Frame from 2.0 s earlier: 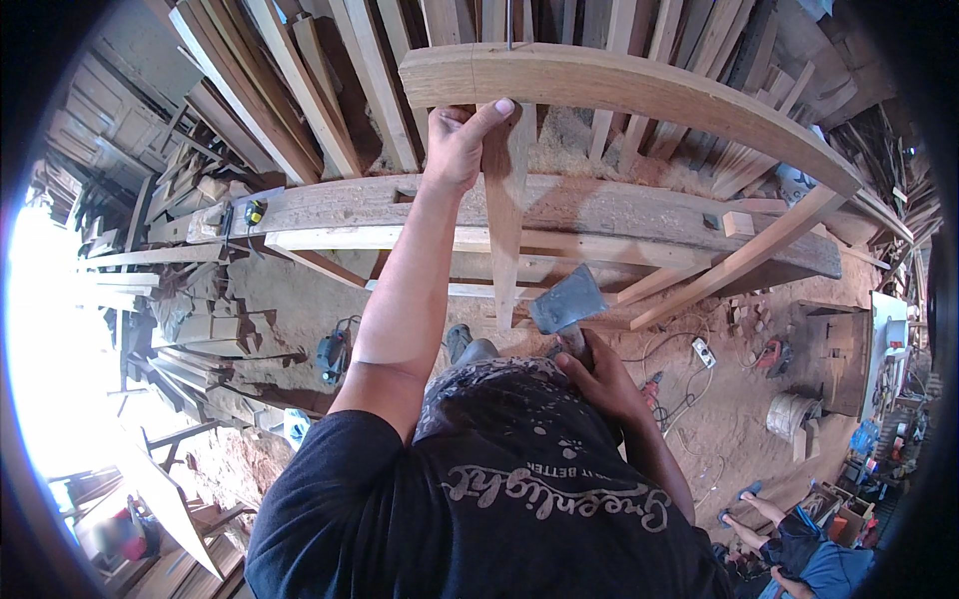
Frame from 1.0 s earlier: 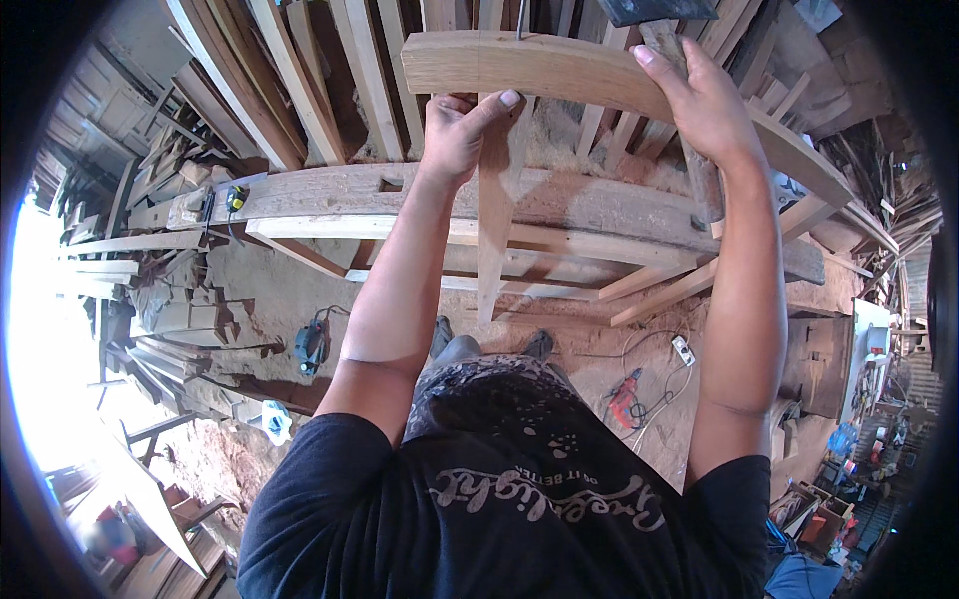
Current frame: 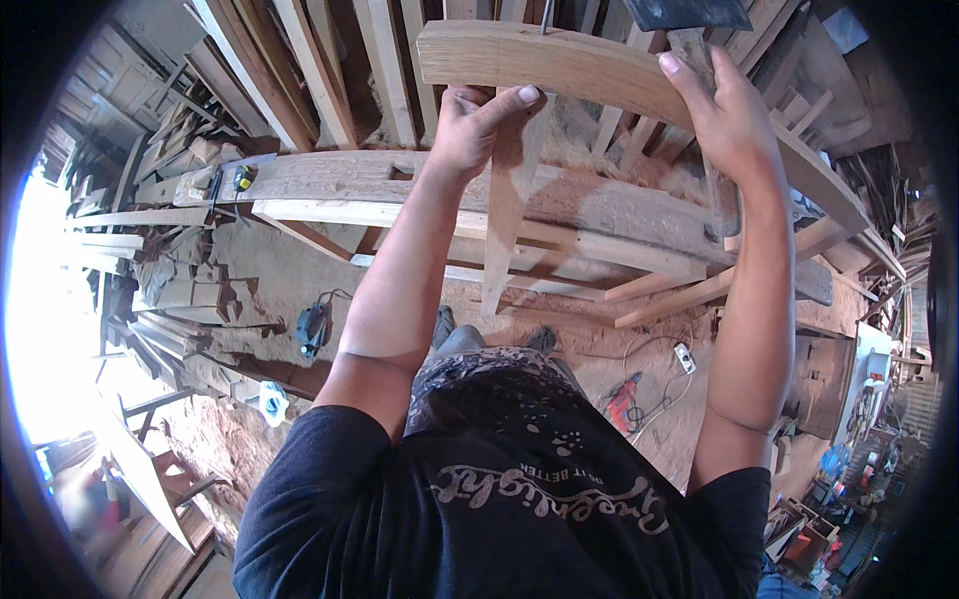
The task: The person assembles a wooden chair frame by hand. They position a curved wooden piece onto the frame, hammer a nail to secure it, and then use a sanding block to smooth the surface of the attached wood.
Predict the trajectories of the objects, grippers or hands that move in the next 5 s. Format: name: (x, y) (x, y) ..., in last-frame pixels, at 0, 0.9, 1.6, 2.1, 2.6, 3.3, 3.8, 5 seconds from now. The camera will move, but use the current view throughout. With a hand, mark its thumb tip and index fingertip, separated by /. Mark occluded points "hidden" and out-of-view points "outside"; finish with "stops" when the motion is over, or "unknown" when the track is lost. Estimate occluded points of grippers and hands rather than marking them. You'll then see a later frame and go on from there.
curved wooden rail: (659, 85) (659, 83) (665, 89) (672, 91) (672, 92) (672, 88) (677, 92) (691, 103)
left hand: (529, 90)/(530, 83) (529, 91)/(530, 79) (530, 91)/(528, 77) (530, 95)/(513, 64) (522, 92)/(508, 63) (526, 91)/(504, 63) (512, 89)/(494, 65) (519, 95)/(515, 42)
right hand: (665, 57)/(695, 55) (667, 63)/(704, 46) (661, 66)/(699, 46) (661, 71)/(692, 58) (662, 71)/(698, 53) (662, 70)/(692, 57) (662, 69)/(689, 63) (660, 77)/(686, 53)

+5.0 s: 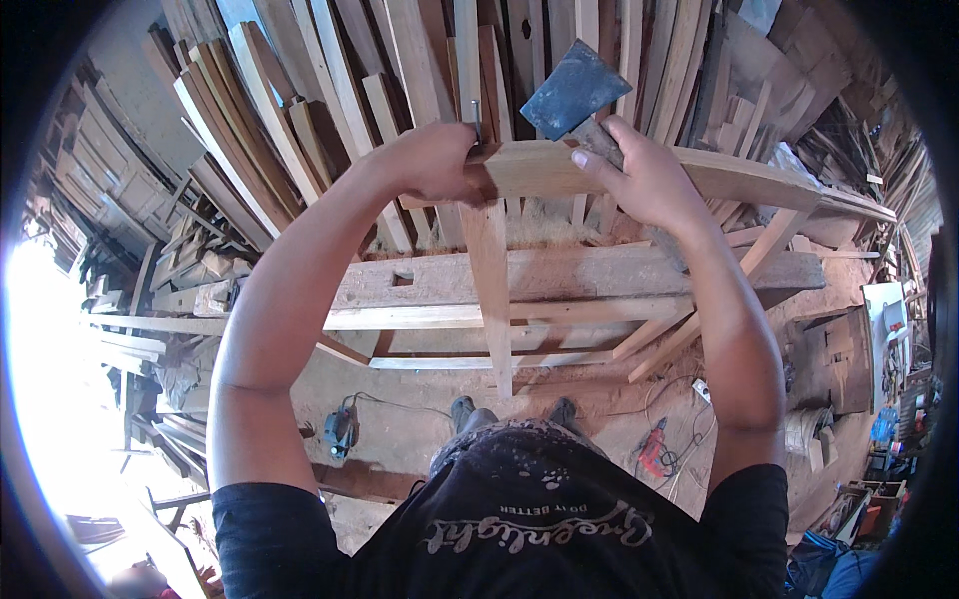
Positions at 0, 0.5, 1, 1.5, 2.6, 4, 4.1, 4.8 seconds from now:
hatchet with wooden handle: (584, 114) (585, 114) (585, 111) (582, 113) (595, 114) (527, 49) (524, 43) (667, 104)
left hand: (479, 204)/(468, 157) (479, 203)/(464, 164) (491, 203)/(476, 156) (471, 207)/(464, 167) (484, 210)/(485, 170) (477, 217)/(458, 174) stops
right hand: (581, 158)/(602, 124) (581, 153)/(605, 145) (582, 152)/(607, 146) (580, 154)/(605, 144) (592, 154)/(616, 123) (541, 74)/(556, 76) (535, 61)/(551, 66) (554, 22)/(572, 30)

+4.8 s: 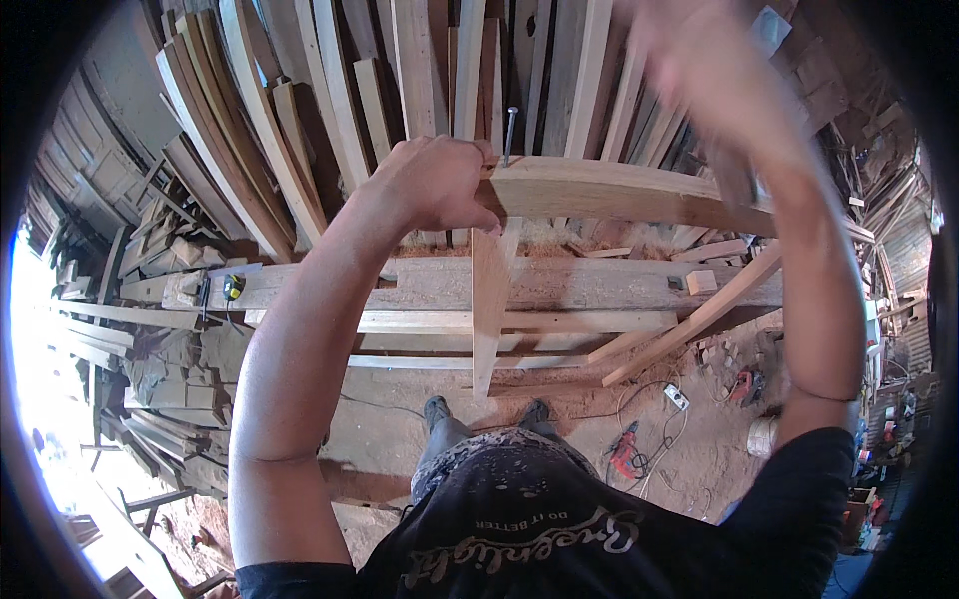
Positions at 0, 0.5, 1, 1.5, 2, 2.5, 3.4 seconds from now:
hatchet with wooden handle: (719, 150) (802, 66) (811, 88) (617, 102) (632, 109) (626, 108) (597, 49)
curved wooden rail: (629, 192) (629, 191) (625, 194) (627, 191) (619, 189) (606, 187) (620, 190)
left hand: (488, 226)/(465, 181) (487, 228)/(468, 180) (484, 226)/(464, 180) (485, 215)/(469, 162) (515, 217)/(493, 190) (509, 210)/(495, 192) (505, 211)/(495, 188)

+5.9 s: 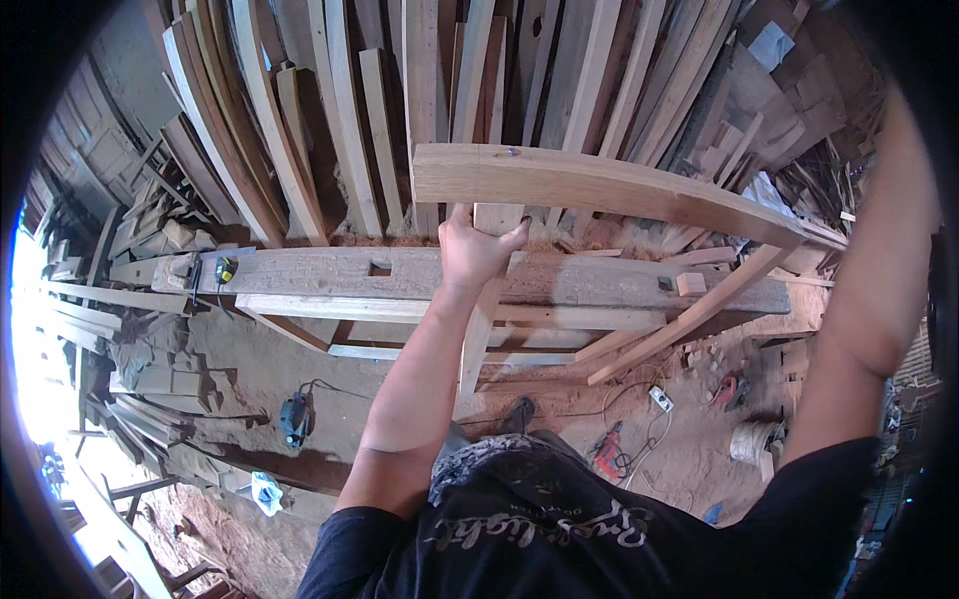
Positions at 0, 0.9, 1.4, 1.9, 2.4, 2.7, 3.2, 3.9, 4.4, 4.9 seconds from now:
hatchet with wooden handle: hidden (580, 77) (543, 118) (631, 266) (568, 289) (513, 272) (520, 289) (532, 361) (537, 393) (490, 315)
curved wooden rail: (617, 186) (618, 185) (622, 186) (628, 184) (627, 185) (628, 184) (628, 183) (631, 188) (631, 188) (655, 189)
left hand: (524, 224)/(487, 198) (521, 219)/(485, 194) (524, 221)/(488, 193) (495, 200)/(491, 185) (483, 202)/(471, 175) (482, 203)/(474, 178) (483, 200)/(470, 174) (421, 473)/(414, 485) (464, 238)/(430, 182) (482, 220)/(480, 148)
right hand: outside (587, 107)/(620, 128) (562, 145)/(593, 153) (622, 301)/(624, 305) (562, 323)/(573, 306) (532, 292)/(536, 259) (543, 309)/(541, 278) (586, 434)/(589, 436) (547, 406)/(550, 394) (507, 318)/(512, 292)

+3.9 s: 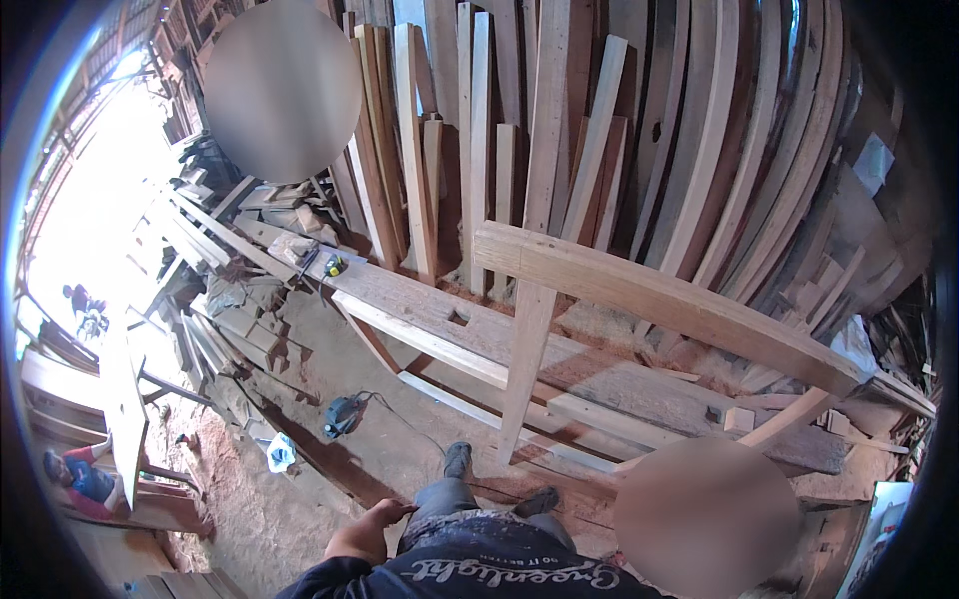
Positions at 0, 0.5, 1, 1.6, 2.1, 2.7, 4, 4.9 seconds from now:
hatchet with wooden handle: (554, 444) (552, 479) (520, 382) (550, 483) (569, 491) (588, 498) (602, 509) hidden
curved wooden rail: (674, 305) (674, 305) (700, 308) (681, 304) stops
left hand: (419, 503)/(409, 511) (512, 307)/(493, 253) (530, 297)/(547, 238) (500, 317)/(488, 272) (501, 294)/(494, 238) (506, 319)/(497, 269) (522, 330)/(522, 295) (476, 354)/(474, 351)
right hand: (585, 538)/(589, 541) (556, 493)/(565, 485) (532, 390)/(545, 370) (549, 491)/(557, 486) (587, 511)/(596, 516) (584, 513)/(594, 518) (593, 517)/(603, 522) (519, 462)/(531, 460)

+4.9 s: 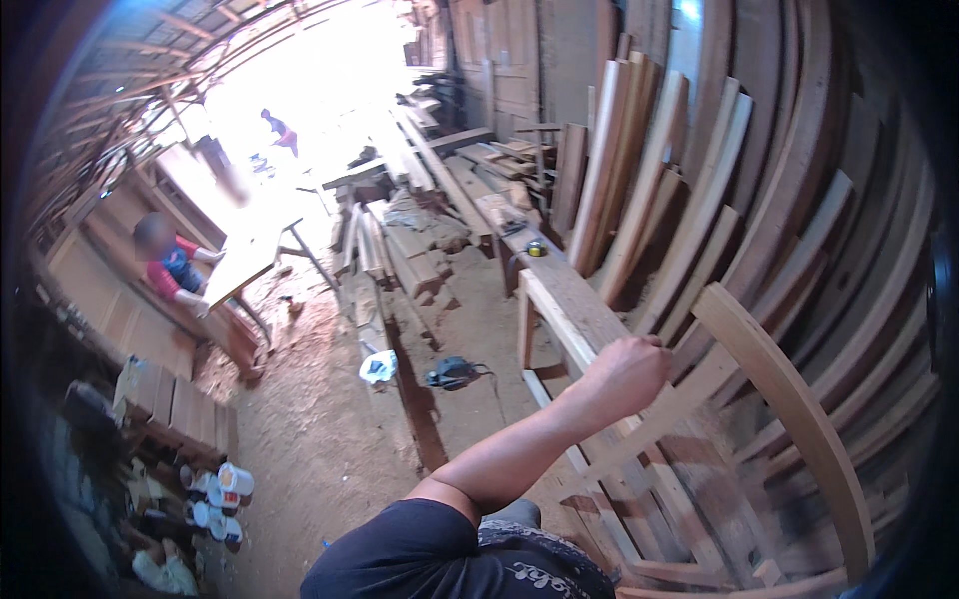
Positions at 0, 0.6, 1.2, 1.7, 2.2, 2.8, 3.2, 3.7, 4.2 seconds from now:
hatchet with wooden handle: hidden hidden hidden (528, 519) (553, 547) (536, 518) (515, 510) (526, 567) hidden
left hand: (659, 378)/(657, 375) (492, 516)/(487, 510) (455, 452)/(452, 451) (407, 472)/(404, 474) (384, 390)/(384, 390) (378, 382)/(377, 389) (385, 387)/(378, 382) (452, 462)/(449, 461) (487, 488)/(491, 480)
right hand: (588, 500)/(597, 505) (533, 469)/(543, 472) (531, 514)/(541, 524) (520, 530)/(534, 543) (539, 558)/(557, 566) (518, 522)/(537, 538) (501, 519)/(502, 528) (506, 574)/(503, 582) outside

